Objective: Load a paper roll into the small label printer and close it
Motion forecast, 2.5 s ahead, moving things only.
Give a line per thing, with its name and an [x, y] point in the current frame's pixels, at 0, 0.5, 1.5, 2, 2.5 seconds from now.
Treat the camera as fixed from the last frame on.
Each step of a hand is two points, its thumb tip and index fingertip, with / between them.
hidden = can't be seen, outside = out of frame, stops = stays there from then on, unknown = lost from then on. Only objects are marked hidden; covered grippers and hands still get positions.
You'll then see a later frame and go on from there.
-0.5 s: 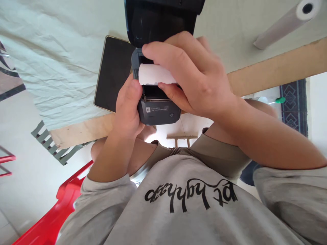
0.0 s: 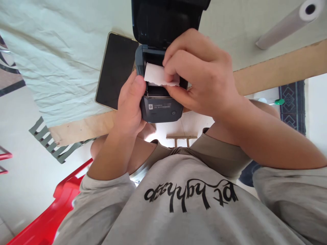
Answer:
small white paper roll: [160, 75] [161, 87] [166, 94] [167, 107] [164, 111]
right hand: [175, 74]/[169, 81] [171, 99]/[169, 101] unknown

